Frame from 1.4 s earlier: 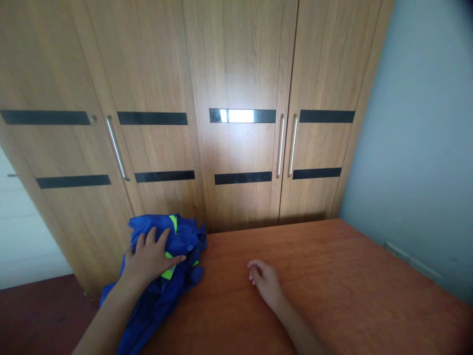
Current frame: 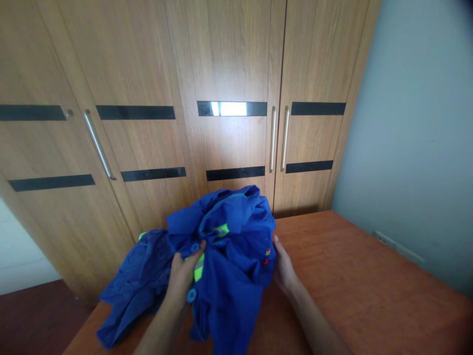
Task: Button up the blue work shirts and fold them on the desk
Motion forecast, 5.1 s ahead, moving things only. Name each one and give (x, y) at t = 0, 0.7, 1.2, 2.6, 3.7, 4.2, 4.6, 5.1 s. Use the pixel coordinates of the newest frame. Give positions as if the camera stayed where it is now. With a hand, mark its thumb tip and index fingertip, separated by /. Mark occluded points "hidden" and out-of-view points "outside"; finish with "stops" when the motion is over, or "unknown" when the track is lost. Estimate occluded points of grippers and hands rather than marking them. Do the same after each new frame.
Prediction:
blue work shirt with reflective stripes: (225, 258) (231, 273) (248, 287) (243, 277) (241, 272) (233, 276) (242, 296) (243, 298)
left hand: (205, 244)/(202, 241) (182, 247)/(186, 242) unknown
right hand: (274, 237)/(255, 237) (292, 238)/(291, 237) (319, 221)/(317, 211) (326, 177)/(317, 172) (286, 306)/(274, 284) (333, 272)/(317, 272) (338, 300)/(320, 293) (312, 273)/(305, 266)

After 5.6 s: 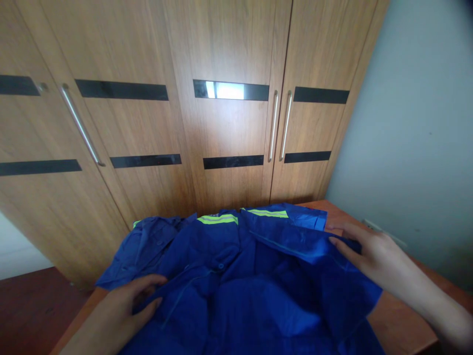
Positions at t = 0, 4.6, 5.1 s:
right hand: (332, 241)/(325, 230) (268, 339)/(247, 320) (272, 307)/(274, 316)

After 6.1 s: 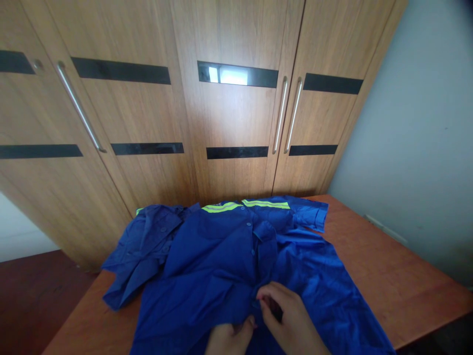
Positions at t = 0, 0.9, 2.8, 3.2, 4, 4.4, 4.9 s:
right hand: (265, 304)/(256, 307) (265, 306)/(254, 306) (270, 288)/(273, 303) (271, 277)/(268, 262) (266, 277)/(263, 275) (268, 278)/(259, 270) (265, 279)/(257, 271)

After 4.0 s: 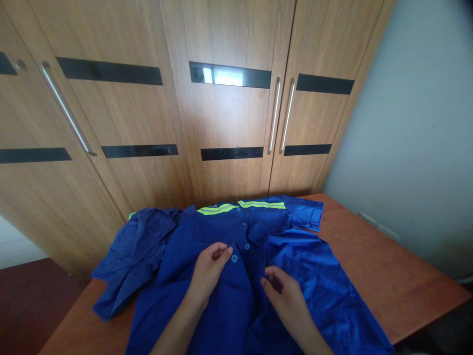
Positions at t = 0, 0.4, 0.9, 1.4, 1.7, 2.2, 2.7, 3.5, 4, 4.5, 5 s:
left hand: (235, 248)/(233, 256) (243, 261)/(244, 266) (243, 280)/(244, 281) (247, 268)/(247, 272) (250, 260)/(247, 263) (248, 269)/(252, 270) (248, 271)/(255, 273) (252, 271)/(254, 274) (250, 274)/(255, 276) (255, 284)/(260, 293) (247, 252)/(252, 256)
right hand: (263, 279)/(259, 278) (265, 281)/(256, 273) (262, 282)/(254, 274) (262, 280)/(256, 271) (260, 268)/(258, 264) (262, 273)/(256, 265) (260, 281)/(253, 265) (263, 270)/(255, 272) (259, 263)/(258, 272) (274, 275)/(266, 270) (283, 280)/(272, 281)

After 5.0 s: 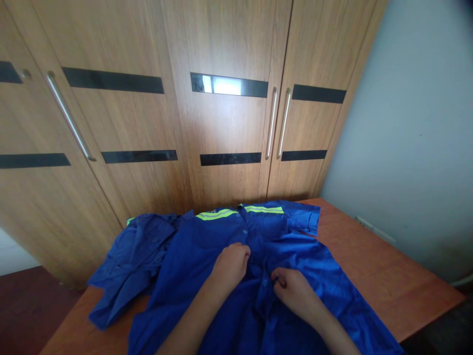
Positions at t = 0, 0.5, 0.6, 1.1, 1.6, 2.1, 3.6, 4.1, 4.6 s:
left hand: (246, 256)/(251, 261) (245, 262)/(251, 263) (242, 262)/(250, 262) (240, 233)/(241, 235) (244, 231)/(242, 234) (247, 235)/(246, 236) (241, 245)/(246, 247) (241, 247)/(246, 251) (245, 247)/(251, 248)
right hand: (282, 284)/(271, 286) (260, 254)/(263, 260) (263, 256)/(260, 253) (264, 247)/(259, 240) (259, 240)/(259, 242) (261, 245)/(254, 238) (252, 252)/(248, 243) (247, 265)/(243, 241) (254, 249)/(250, 244)

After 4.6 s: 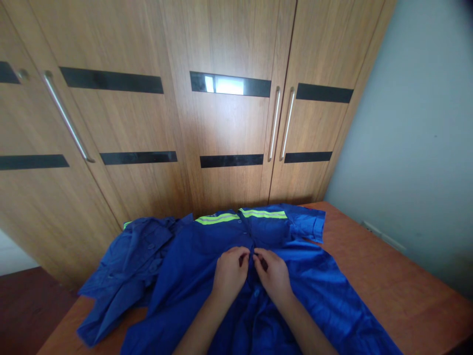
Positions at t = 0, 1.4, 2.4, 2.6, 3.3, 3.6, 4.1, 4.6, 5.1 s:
left hand: (246, 256)/(253, 256) (246, 261)/(252, 261) (237, 237)/(244, 234) (240, 234)/(245, 234) (242, 243)/(244, 242) (237, 229)/(236, 231) (243, 268)/(250, 269) (238, 275)/(246, 274) (242, 263)/(242, 264)
right hand: (255, 258)/(251, 253) (253, 261)/(255, 271) (251, 230)/(252, 231) (255, 228)/(253, 229) (255, 236)/(252, 244) (255, 231)/(251, 230) (251, 249)/(241, 246) (259, 257)/(251, 257) (252, 253)/(250, 256)

